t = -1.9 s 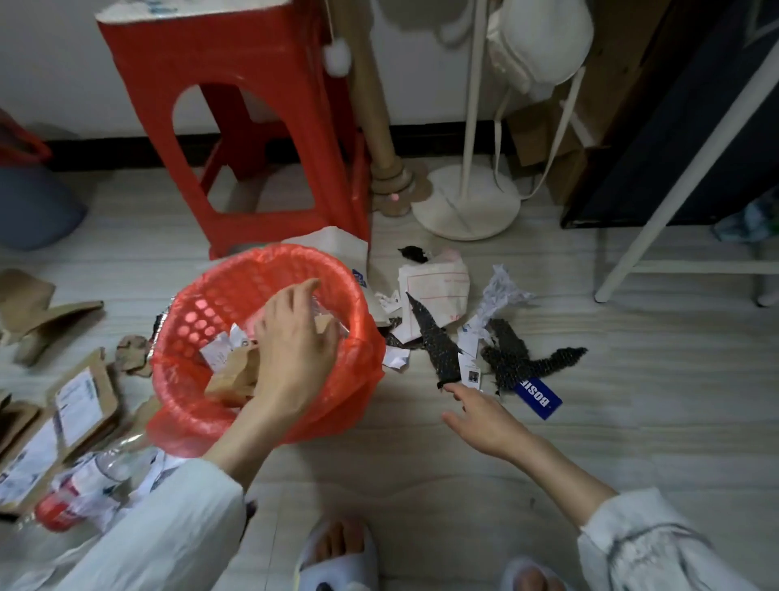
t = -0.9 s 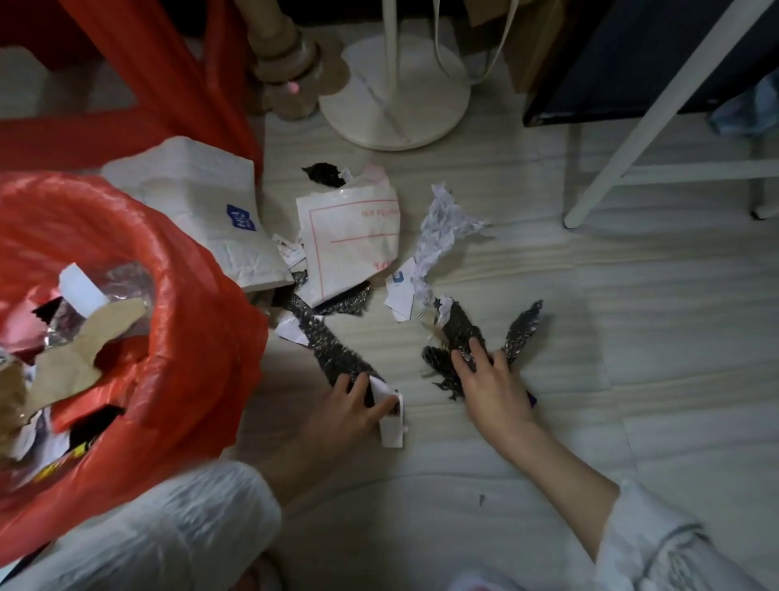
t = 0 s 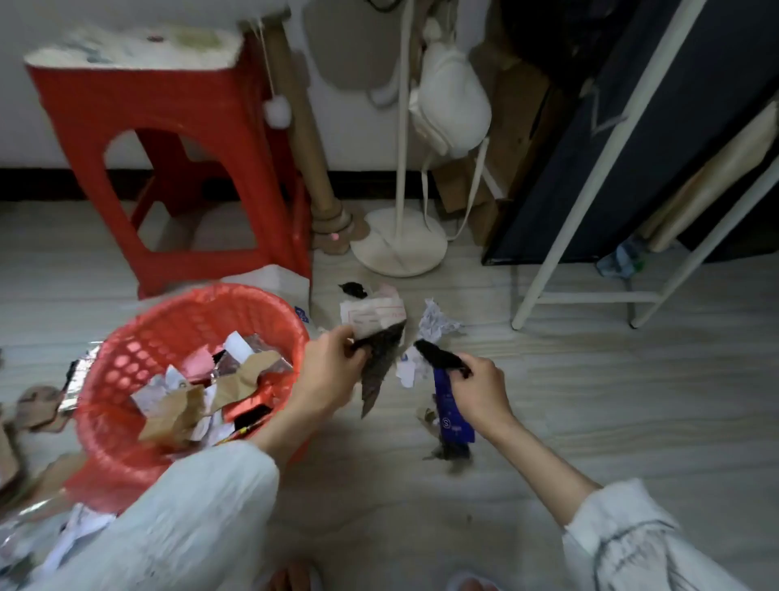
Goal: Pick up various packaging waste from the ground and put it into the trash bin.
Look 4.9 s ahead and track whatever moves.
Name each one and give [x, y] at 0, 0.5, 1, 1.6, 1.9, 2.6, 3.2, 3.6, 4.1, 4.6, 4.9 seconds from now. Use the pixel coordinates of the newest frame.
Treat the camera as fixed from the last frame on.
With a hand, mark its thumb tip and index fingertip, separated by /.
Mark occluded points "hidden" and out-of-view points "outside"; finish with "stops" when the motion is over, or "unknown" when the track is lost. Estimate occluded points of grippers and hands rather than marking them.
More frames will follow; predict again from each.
trash bin with red liner: [192, 388] [192, 388] [192, 388] [214, 393] [218, 392] [520, 317] [583, 360] stops
pointed black bubble wrap strip with white label: [377, 356] [189, 297] [189, 361] [587, 319] stops
black wrap scrap with blue tag: [448, 388] [303, 282] [255, 392] [574, 375] stops
ragged black scrap clump: [448, 441] [446, 418] [446, 418] [446, 418] [446, 418] [446, 418] [446, 418] [446, 418] [437, 415] [432, 461] [437, 420]
small white paper scrap: [339, 387] [339, 387] [339, 387] [339, 387] [339, 387] [339, 387] [339, 387] [339, 387] [336, 386] [349, 433] [389, 395]
left hand: [363, 344]/[368, 340] [127, 278]/[131, 308] [143, 379]/[113, 347] [267, 418]/[277, 414] [252, 401]/[271, 390] [495, 384]/[498, 347] [506, 436]/[532, 404] [414, 454]/[423, 428] [350, 411]/[354, 379] [338, 467]/[354, 451] [384, 395]/[383, 388]
right hand: [456, 366]/[437, 359] [278, 269]/[278, 266] [248, 372]/[255, 328] [285, 376]/[286, 378] [292, 367]/[291, 374] [579, 337]/[585, 350] [618, 417]/[603, 415] [494, 434]/[484, 410] [434, 436]/[427, 409] [447, 490]/[432, 465] [447, 412]/[437, 400]

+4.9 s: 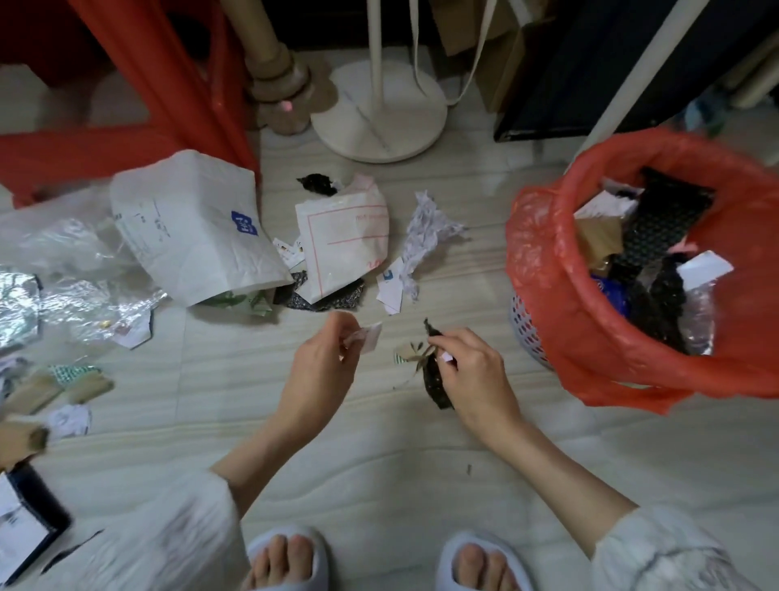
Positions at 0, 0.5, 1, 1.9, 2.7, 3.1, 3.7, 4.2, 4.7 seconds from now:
ragged black scrap clump: [432, 366] [764, 185] [675, 271] hidden hidden hidden hidden hidden hidden
small white paper scrap: [364, 336] [480, 312] [628, 281] hidden hidden hidden hidden hidden hidden
white envelope with red lines: [343, 240] [343, 240] [343, 240] [349, 265] [566, 138] outside outside [729, 272] [563, 425]
black bubble wrap piece: [329, 296] [329, 296] [329, 296] [349, 329] [486, 80] hidden outside stops
crumpled white paper: [419, 244] [419, 244] [419, 244] [417, 303] [656, 221] [749, 307] stops
left hand: [356, 337]/[354, 327] [660, 187]/[659, 172] [409, 275]/[408, 234] [323, 353]/[340, 330] [384, 137]/[423, 154] [575, 37]/[615, 25] [738, 274]/outside outside unknown
right hand: [446, 355]/[432, 339] outside/[764, 161] [481, 254]/[466, 226] [411, 356]/[400, 326] outside outside outside outside unknown

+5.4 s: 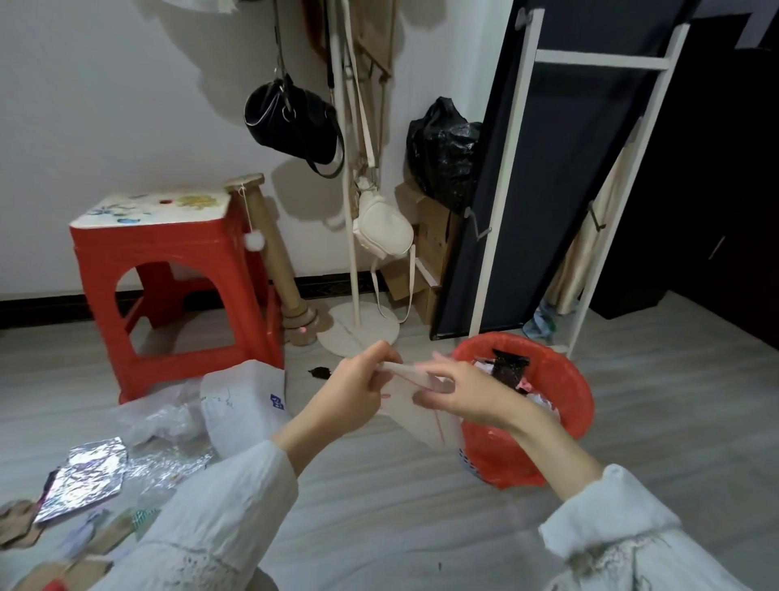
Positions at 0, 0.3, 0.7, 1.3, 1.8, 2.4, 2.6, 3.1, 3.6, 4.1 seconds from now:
trash bin with red liner: [523, 405] [523, 405] [523, 405] [523, 405] [523, 405] [523, 405] [513, 406] [392, 394] [400, 394] [403, 386]
white envelope with red lines: [416, 396] [431, 394] [443, 389] [412, 370] [447, 354] [518, 419] [500, 422] [395, 415] [393, 414] hidden
left hand: [385, 367]/[395, 367] [413, 343]/[409, 333] [402, 379]/[431, 372] [398, 363]/[410, 360] [424, 361]/[452, 344] [478, 430]/[487, 412] [475, 422]/[474, 423] [369, 423]/[378, 423] [366, 439]/[380, 420] [286, 431]/[298, 404]
right hand: [407, 396]/[401, 373] [418, 347]/[431, 372] [434, 363]/[420, 362] [418, 358]/[399, 337] [448, 358]/[444, 328] [524, 413]/[519, 413] [507, 417]/[503, 410] [390, 407]/[404, 404] [398, 410]/[396, 412] [346, 380]/[334, 377]

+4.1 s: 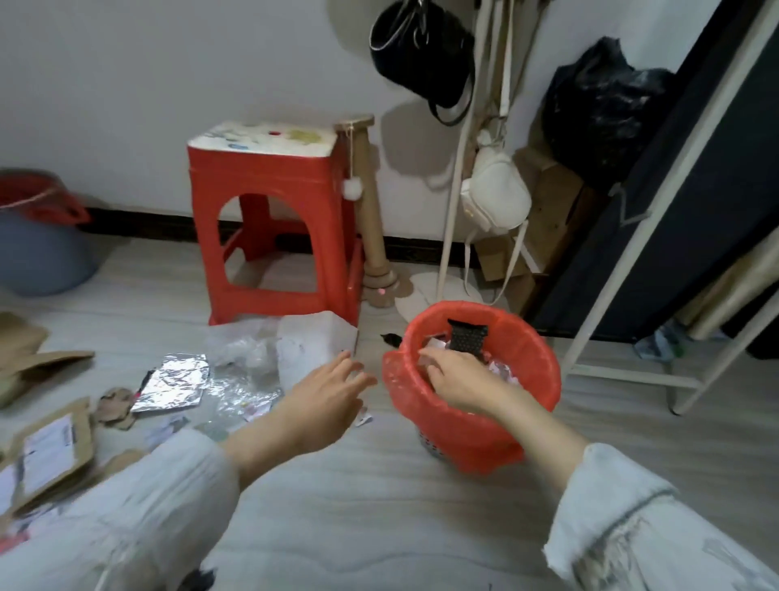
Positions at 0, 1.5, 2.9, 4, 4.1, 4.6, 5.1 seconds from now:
white mailer with blue logo: [314, 344] [311, 358] [327, 340] [279, 357] [275, 351] [307, 359] [292, 335]
small black scrap: [392, 340] [375, 355] hidden hidden hidden hidden hidden
left hand: [357, 405]/[374, 378] [307, 400]/[324, 381] [265, 314]/[289, 303] [258, 289]/[232, 304] [249, 282]/[205, 280] [313, 400]/[306, 327] [291, 350]/[290, 316]
right hand: [433, 366]/[418, 357] [383, 355]/[383, 356] [415, 342]/[419, 293] [284, 342]/[293, 336] [287, 360]/[295, 338] [296, 348]/[291, 348] [307, 347]/[329, 311]

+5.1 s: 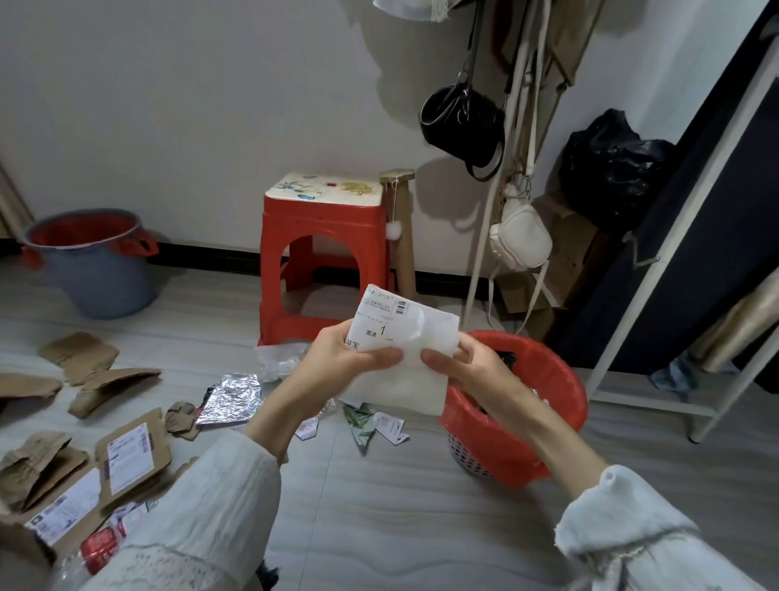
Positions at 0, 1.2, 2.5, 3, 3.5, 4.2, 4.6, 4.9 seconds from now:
white mailer with blue logo: [399, 347] [496, 403] [494, 425] [502, 411] [509, 407] stops
green wrapper with white tags: [369, 426] [369, 426] [369, 426] [369, 426] [369, 426] [369, 426] [364, 439] [368, 468]
clear plastic bag: [297, 406] [297, 406] [297, 406] [297, 406] [297, 406] [297, 406] [296, 415] [300, 442]
white paper tag: [307, 428] [307, 428] [307, 428] [307, 428] [307, 428] [307, 428] [312, 441] [320, 480]
left hand: [402, 358]/[399, 334] [481, 421]/[486, 414] [488, 422]/[484, 421] [476, 419]/[489, 408] [387, 391]/[391, 386] [296, 461]/[300, 434] [309, 455]/[310, 437] [301, 494]/[306, 487]
right hand: [417, 355]/[418, 331] [509, 398]/[515, 398] [510, 413]/[507, 403] [521, 415]/[514, 409] [434, 394]/[433, 393] [354, 429]/[367, 405] [362, 447]/[351, 425] [380, 502]/[364, 477]

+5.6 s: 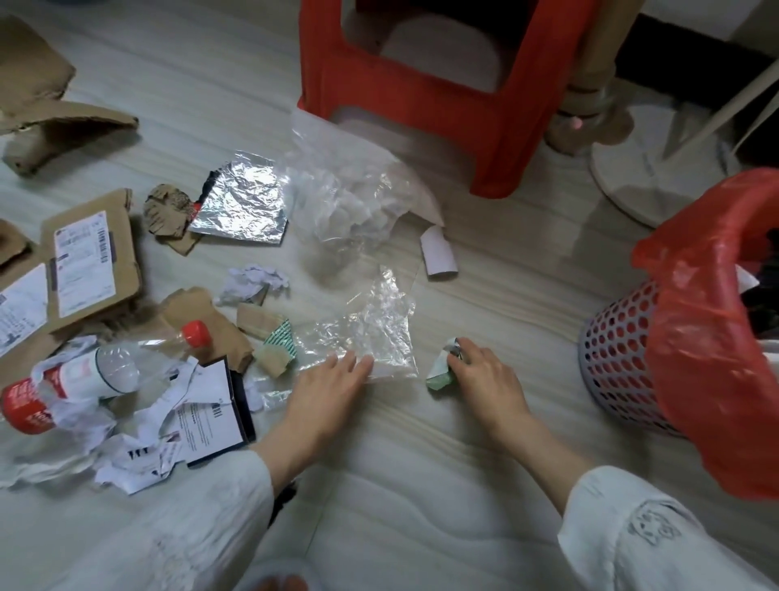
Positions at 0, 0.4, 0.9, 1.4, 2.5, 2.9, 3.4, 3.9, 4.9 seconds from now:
green wrapper with white tags: [447, 366] [479, 321] outside hidden hidden hidden hidden hidden hidden
clear plastic bag: [362, 331] [413, 300] outside outside hidden hidden hidden hidden hidden
left hand: [338, 392]/[357, 374] [363, 315]/[393, 290] outside/[769, 179] unknown
right hand: [457, 364]/[447, 346] [513, 336]/[479, 313] outside unknown

